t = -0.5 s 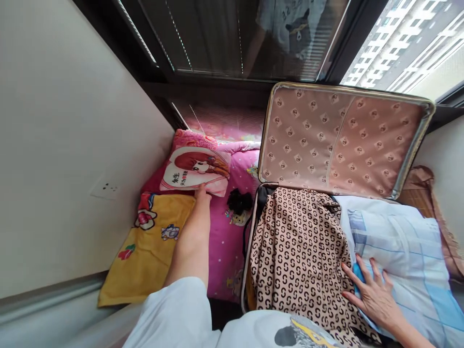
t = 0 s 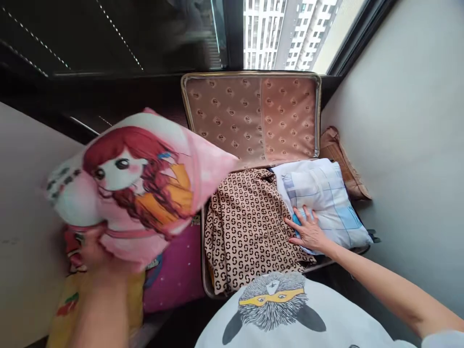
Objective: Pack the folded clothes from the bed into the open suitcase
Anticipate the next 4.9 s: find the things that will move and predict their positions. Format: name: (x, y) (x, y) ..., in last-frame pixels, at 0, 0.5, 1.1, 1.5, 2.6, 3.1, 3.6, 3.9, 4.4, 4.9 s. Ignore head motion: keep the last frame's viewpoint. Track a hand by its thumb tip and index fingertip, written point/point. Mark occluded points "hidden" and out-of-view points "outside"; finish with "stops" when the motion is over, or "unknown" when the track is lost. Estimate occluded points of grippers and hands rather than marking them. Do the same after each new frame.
pink cartoon girl pillow: (134, 187) (292, 224) (283, 226) (277, 218) (283, 215) stops
yellow cartoon blanket: (80, 300) (80, 300) (80, 300) (80, 300) hidden hidden (171, 268) (180, 264) (175, 259) (171, 259)
left hand: (102, 212)/(116, 202) (256, 234)/(247, 221) (287, 237)/(284, 210) (286, 228)/(280, 204) unknown
right hand: (291, 239)/(286, 221) (333, 227)/(324, 222) (286, 229)/(281, 208) (284, 218)/(281, 202) (169, 242)/(155, 228) unknown

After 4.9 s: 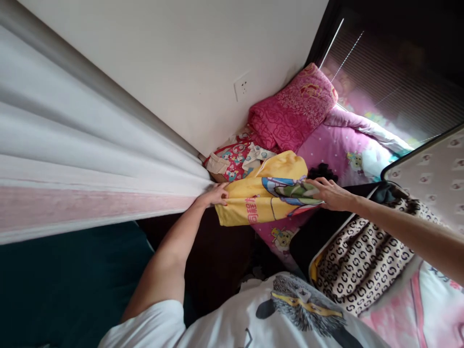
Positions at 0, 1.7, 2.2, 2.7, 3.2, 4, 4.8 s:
yellow cartoon blanket: (267, 191) hidden hidden hidden outside outside outside

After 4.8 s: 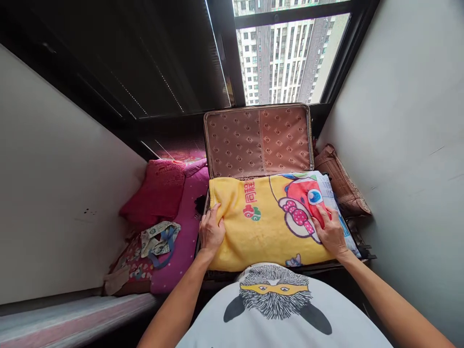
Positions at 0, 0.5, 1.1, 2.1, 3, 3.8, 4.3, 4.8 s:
black suitcase: (270, 186) (270, 186) (270, 186) (270, 186) (270, 186) (269, 172) (281, 183) (292, 217)
left hand: (221, 220)/(221, 206) (264, 205)/(259, 190) (272, 212)/(271, 198) (266, 204)/(264, 194) (276, 235)/(277, 212) (276, 236)/(275, 215) (280, 224)/(279, 206) (198, 271)/(218, 263)
right hand: (314, 217)/(314, 204) (284, 200)/(282, 184) (280, 206)/(277, 196) (305, 193)/(307, 186) (275, 128)/(275, 115) (263, 103)/(266, 104) (291, 116)/(293, 120) (314, 263)/(299, 266)

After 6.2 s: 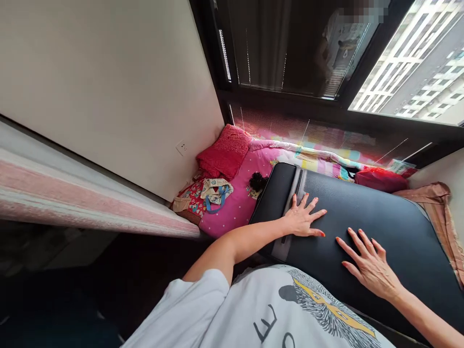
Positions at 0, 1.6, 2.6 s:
left hand: (326, 235)/(327, 210) (336, 245)/(338, 222) (331, 243)/(335, 223)
right hand: (345, 257)/(338, 238) (364, 185)/(361, 186) (378, 195)/(377, 198)

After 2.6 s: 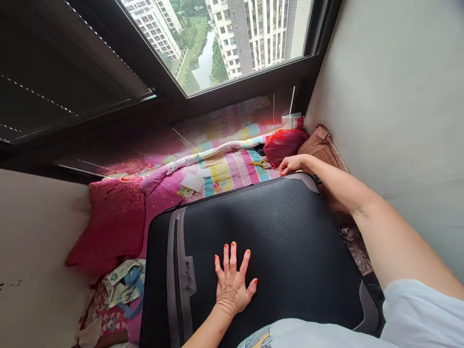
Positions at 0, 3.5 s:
right hand: (279, 179)/(283, 177) (307, 330)/(318, 344)

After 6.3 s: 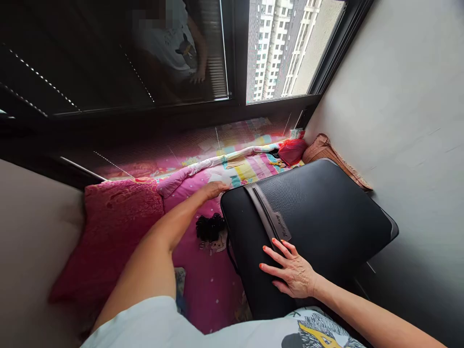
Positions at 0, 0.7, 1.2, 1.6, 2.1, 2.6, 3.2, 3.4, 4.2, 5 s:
right hand: (279, 280)/(261, 267) (277, 274)/(263, 263) (290, 283)/(275, 269) (365, 308)/(354, 307) (359, 268)/(354, 262) (344, 271)/(339, 263) (320, 297)/(316, 293) (308, 304)/(304, 299) (299, 313)/(294, 304) (308, 311)/(306, 311)

